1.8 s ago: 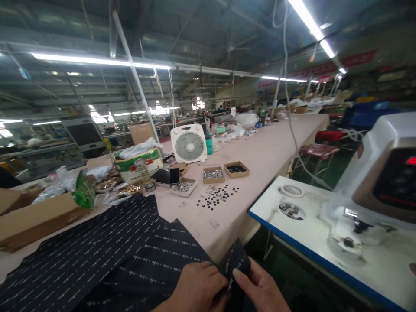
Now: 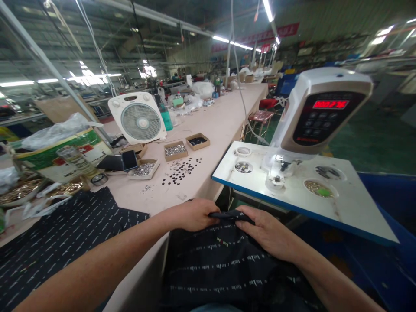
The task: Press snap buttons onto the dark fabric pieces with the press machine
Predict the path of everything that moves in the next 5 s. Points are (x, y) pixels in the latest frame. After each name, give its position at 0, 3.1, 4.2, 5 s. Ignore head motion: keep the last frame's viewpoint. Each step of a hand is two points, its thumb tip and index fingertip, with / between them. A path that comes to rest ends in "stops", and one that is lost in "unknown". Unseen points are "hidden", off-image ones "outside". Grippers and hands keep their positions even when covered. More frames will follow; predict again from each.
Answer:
dark patterned fabric piece: (224, 264) (200, 220) (242, 276) (240, 283)
left hand: (220, 221)/(214, 228) (233, 240)/(229, 239) (237, 282)/(244, 278) (233, 280)/(240, 282)
right hand: (237, 219)/(235, 225) (204, 180)/(206, 183) (254, 278)/(249, 269) (251, 278)/(243, 266)

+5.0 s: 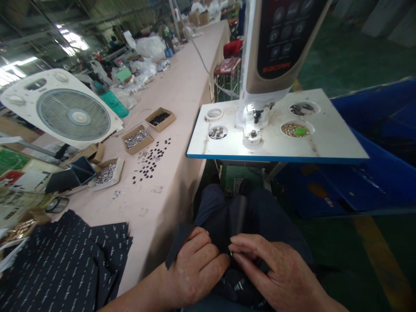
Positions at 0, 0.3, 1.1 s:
dark patterned fabric piece: (229, 264) (229, 266) (231, 248)
left hand: (220, 267)/(229, 262) (213, 255)/(225, 258) (228, 264)/(219, 257)
right hand: (240, 253)/(230, 246) (246, 255)/(227, 248) (237, 254)/(221, 238)

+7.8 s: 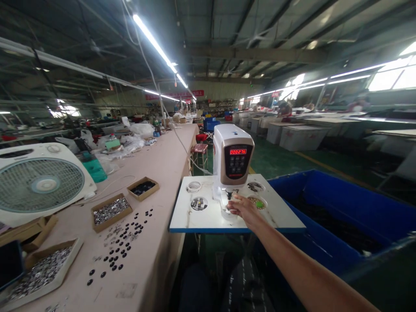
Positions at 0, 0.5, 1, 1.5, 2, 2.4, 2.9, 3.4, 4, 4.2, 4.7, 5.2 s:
dark patterned fabric piece: hidden outside outside outside (238, 290) (227, 249) (232, 238) (231, 239) (230, 241) (231, 239) (231, 241) (234, 242)
right hand: (230, 202)/(233, 197) outside/(209, 268) (242, 289)/(243, 295) (239, 287)/(243, 293) (237, 243)/(237, 251) (231, 208)/(230, 214) (233, 202)/(231, 204) (232, 200)/(231, 204) (232, 202)/(231, 207) (232, 202)/(231, 207) (229, 202)/(228, 206) (230, 202)/(229, 204)

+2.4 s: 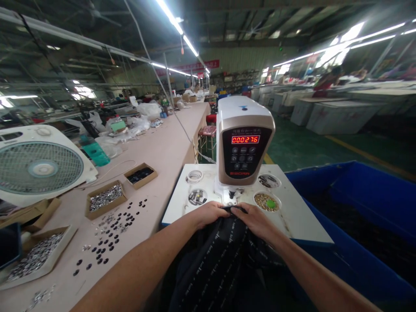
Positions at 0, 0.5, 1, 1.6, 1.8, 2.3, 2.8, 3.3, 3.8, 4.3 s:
dark patterned fabric piece: (221, 258) (229, 245) (228, 244) (227, 246) (228, 245) stops
left hand: (229, 218)/(231, 217) (228, 208)/(228, 207) (229, 205)/(226, 205) (232, 205)/(227, 206) (232, 206)/(227, 206) (228, 207)/(224, 201) (222, 206)/(230, 203) (222, 207)/(229, 205) (224, 215)/(228, 204) (222, 215)/(228, 205)
right hand: (232, 209)/(231, 213) (236, 200)/(233, 201) (235, 197)/(234, 201) (235, 199)/(234, 204) (234, 199)/(234, 204) (232, 198)/(231, 202) (233, 199)/(232, 200) (234, 198)/(233, 198) stops

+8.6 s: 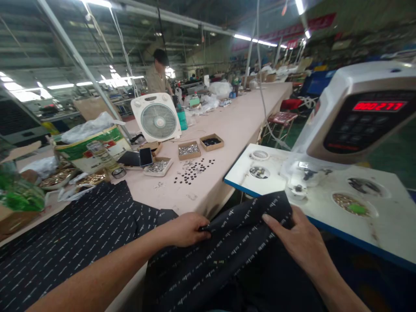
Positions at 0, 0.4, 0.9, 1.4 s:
dark patterned fabric piece: (218, 251) (221, 268) (220, 272) (222, 274)
left hand: (209, 236)/(207, 239) (224, 219)/(227, 223) (222, 250)/(218, 242) (230, 247)/(225, 245)
right hand: (267, 213)/(272, 203) (235, 240)/(234, 215) (240, 235)/(242, 243) (239, 241)/(246, 248)

